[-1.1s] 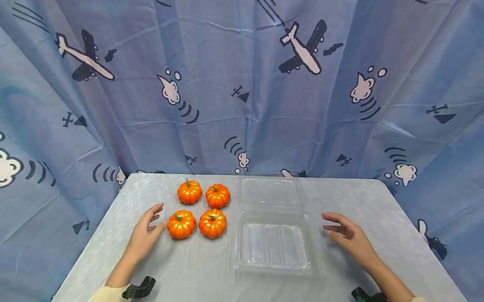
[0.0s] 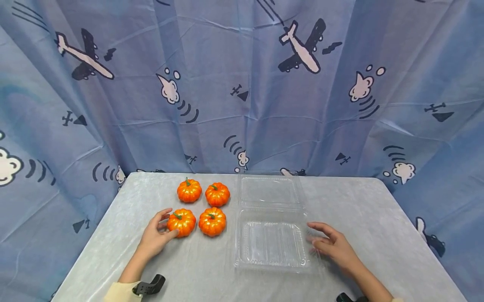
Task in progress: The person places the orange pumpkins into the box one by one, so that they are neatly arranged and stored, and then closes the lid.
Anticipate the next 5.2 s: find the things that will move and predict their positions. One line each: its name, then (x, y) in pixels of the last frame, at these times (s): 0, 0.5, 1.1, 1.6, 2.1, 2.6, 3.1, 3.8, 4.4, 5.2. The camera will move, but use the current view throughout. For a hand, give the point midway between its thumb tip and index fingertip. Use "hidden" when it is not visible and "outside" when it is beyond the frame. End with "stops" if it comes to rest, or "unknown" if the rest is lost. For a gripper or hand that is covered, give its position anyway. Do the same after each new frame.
orange pumpkin: (181, 223) (181, 223) (179, 223) (176, 219) (187, 215) (200, 217) (215, 216) (238, 218) (260, 225) (283, 245)
left hand: (184, 218) (186, 220) (183, 220) (179, 216) (191, 213) (204, 214) (219, 213) (242, 216) (263, 222) (287, 242)

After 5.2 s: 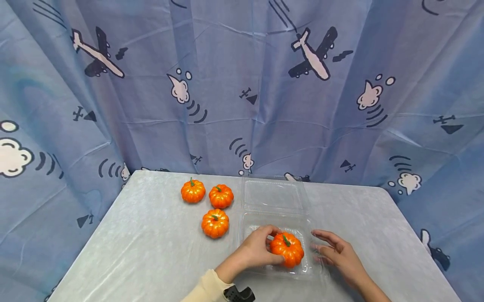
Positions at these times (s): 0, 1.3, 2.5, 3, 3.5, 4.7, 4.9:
orange pumpkin: (287, 250) (292, 256) (297, 256) stops
left hand: (290, 247) (296, 253) (302, 254) (303, 253) (297, 245) (244, 210) (234, 209)

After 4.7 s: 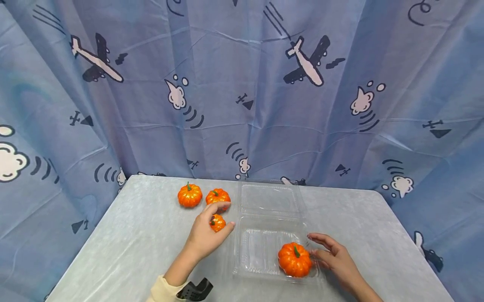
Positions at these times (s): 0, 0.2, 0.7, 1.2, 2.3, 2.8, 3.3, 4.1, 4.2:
orange pumpkin: (215, 225) (215, 225) (215, 225) (213, 227) (212, 227) (213, 228) (219, 226) (241, 234) (243, 234)
left hand: (241, 213) (231, 212) (223, 220) (221, 224) (218, 226) (218, 227) (224, 225) (247, 232) (249, 234)

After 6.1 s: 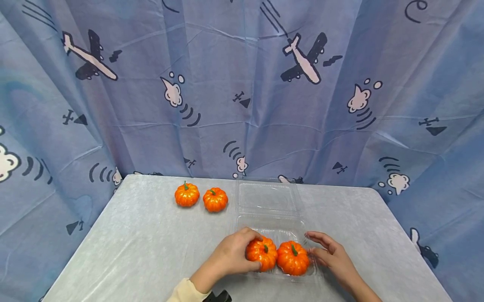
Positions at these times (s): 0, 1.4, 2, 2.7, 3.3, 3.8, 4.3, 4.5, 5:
left hand: (269, 251) (268, 254) (266, 255) (265, 234) (249, 214) (230, 197) (215, 183) (210, 178) (203, 171)

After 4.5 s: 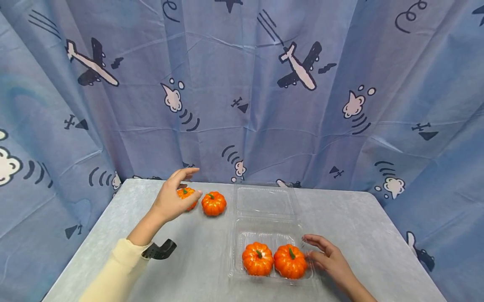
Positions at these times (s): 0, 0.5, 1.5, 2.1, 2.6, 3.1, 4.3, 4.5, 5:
left hand: (209, 181) (202, 174) (192, 178) (189, 186) (187, 189) (189, 191) stops

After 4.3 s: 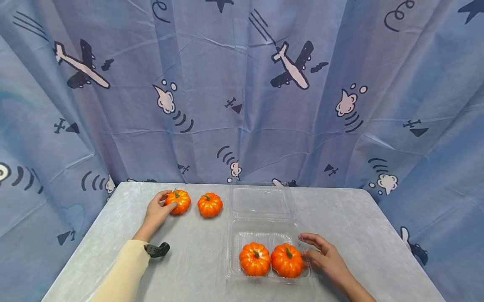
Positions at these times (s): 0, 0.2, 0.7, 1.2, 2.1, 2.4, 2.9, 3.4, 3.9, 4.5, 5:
orange pumpkin: (178, 201) (176, 202) (178, 201) (186, 198) (215, 198) (228, 202) (242, 206) (255, 209) (263, 213) (270, 226) (274, 230)
left hand: (183, 196) (181, 197) (184, 196) (193, 195) (223, 197) (234, 200) (249, 204) (261, 207) (271, 211) (279, 223) (284, 228)

